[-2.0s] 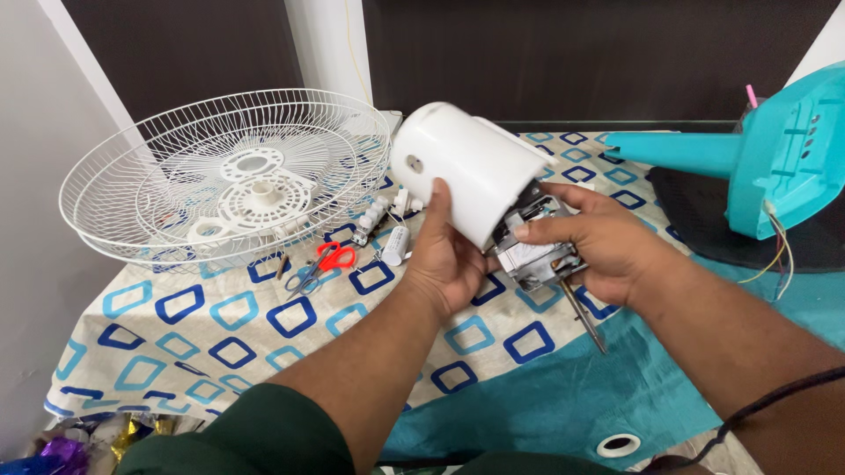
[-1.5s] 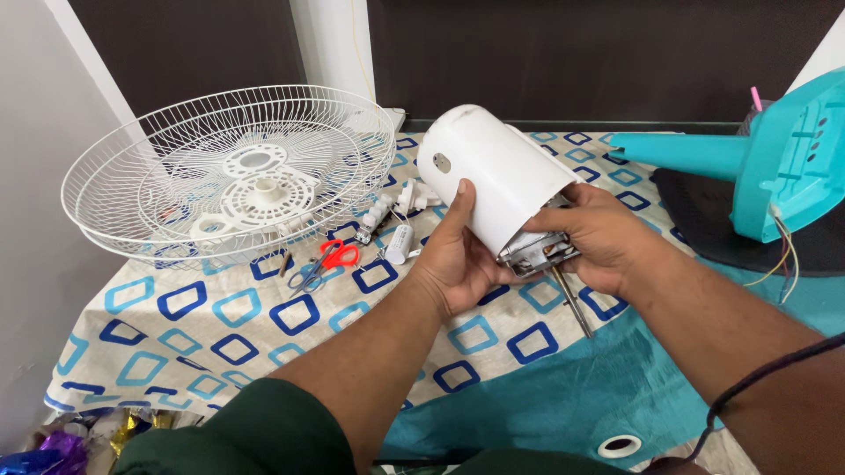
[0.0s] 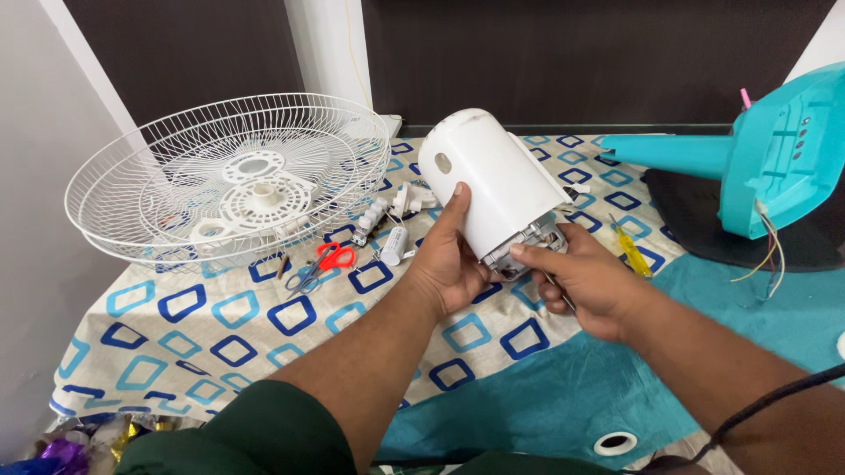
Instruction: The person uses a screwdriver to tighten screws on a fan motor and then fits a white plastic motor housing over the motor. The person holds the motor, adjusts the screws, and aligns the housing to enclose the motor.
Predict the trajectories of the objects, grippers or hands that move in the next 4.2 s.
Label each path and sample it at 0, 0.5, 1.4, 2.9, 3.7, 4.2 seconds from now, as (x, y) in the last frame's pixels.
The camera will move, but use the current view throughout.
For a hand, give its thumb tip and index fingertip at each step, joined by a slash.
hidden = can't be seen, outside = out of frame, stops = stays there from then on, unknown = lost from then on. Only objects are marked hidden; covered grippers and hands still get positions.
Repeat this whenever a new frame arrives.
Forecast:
white plastic motor housing: (491, 181) (504, 180) (514, 194) (509, 190) (509, 197) (508, 200)
left hand: (458, 183)/(494, 201) (472, 185)/(487, 190) (508, 198)/(509, 201) (517, 195)/(467, 156) (476, 180)/(467, 172) (466, 179)/(463, 182)
right hand: (516, 250)/(529, 240) (520, 236)/(534, 210) (526, 231)/(524, 220) (524, 232)/(532, 214) (516, 238)/(530, 221) (511, 230)/(538, 224)

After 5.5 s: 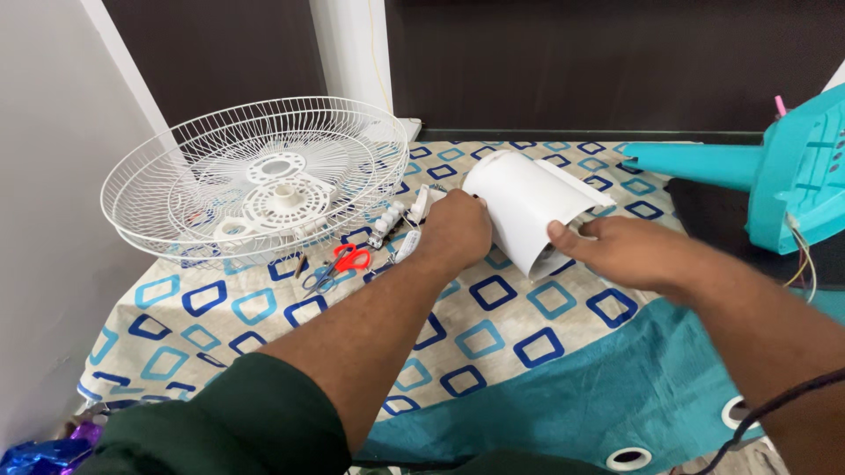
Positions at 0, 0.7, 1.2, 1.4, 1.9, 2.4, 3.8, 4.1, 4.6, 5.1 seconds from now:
metal fan motor with shaft: (560, 248) (573, 236) (574, 241) (565, 244) (568, 244) (573, 247) (585, 239) hidden hidden hidden
left hand: (483, 202)/(466, 215) (482, 222)/(493, 211) (489, 203)/(465, 201) (485, 214)/(460, 205) (484, 205)/(490, 223) (495, 209)/(485, 211) (502, 192)/(504, 220) (503, 198)/(505, 222) (500, 203)/(506, 234) (495, 211)/(503, 229)
right hand: (546, 229)/(580, 252) (539, 257)/(578, 245) (529, 267)/(580, 256) (551, 286)/(595, 264) (507, 203)/(487, 182) (507, 209)/(483, 191) (516, 234)/(491, 186) (525, 240)/(499, 164) (518, 250)/(499, 184) (516, 231)/(502, 208)

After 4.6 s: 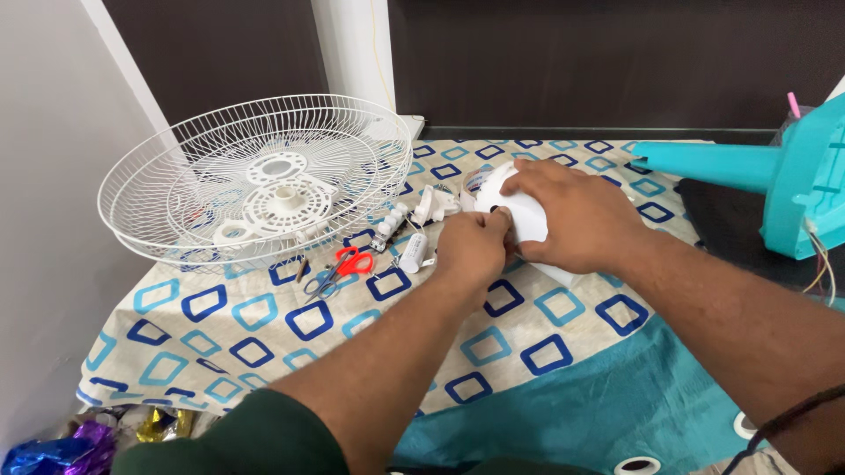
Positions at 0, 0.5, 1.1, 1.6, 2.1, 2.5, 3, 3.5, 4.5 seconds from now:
white plastic motor housing: (528, 218) (531, 221) (543, 220) (548, 222) (555, 227) (558, 247) (559, 249) (555, 232) (545, 244)
metal fan motor with shaft: hidden hidden (605, 245) (607, 246) (633, 243) (645, 243) hidden hidden hidden
yellow-handled screwdriver: (664, 277) (664, 277) (664, 277) (676, 261) (673, 265) (665, 265) (659, 267) hidden hidden
left hand: (507, 209)/(513, 240) (501, 216)/(509, 235) (500, 220)/(507, 239) (502, 230)/(506, 245) (528, 231)/(545, 255) (527, 274)/(547, 297) (530, 287)/(540, 309) (525, 232)/(529, 253) (510, 230)/(515, 240)
right hand: (525, 257)/(506, 189) (523, 237)/(509, 213) (716, 176)/(716, 167) (673, 285)/(672, 259) (670, 279)/(670, 259) (669, 278)/(671, 259) (672, 281)/(679, 263) (601, 229)/(612, 197) (525, 230)/(522, 217)

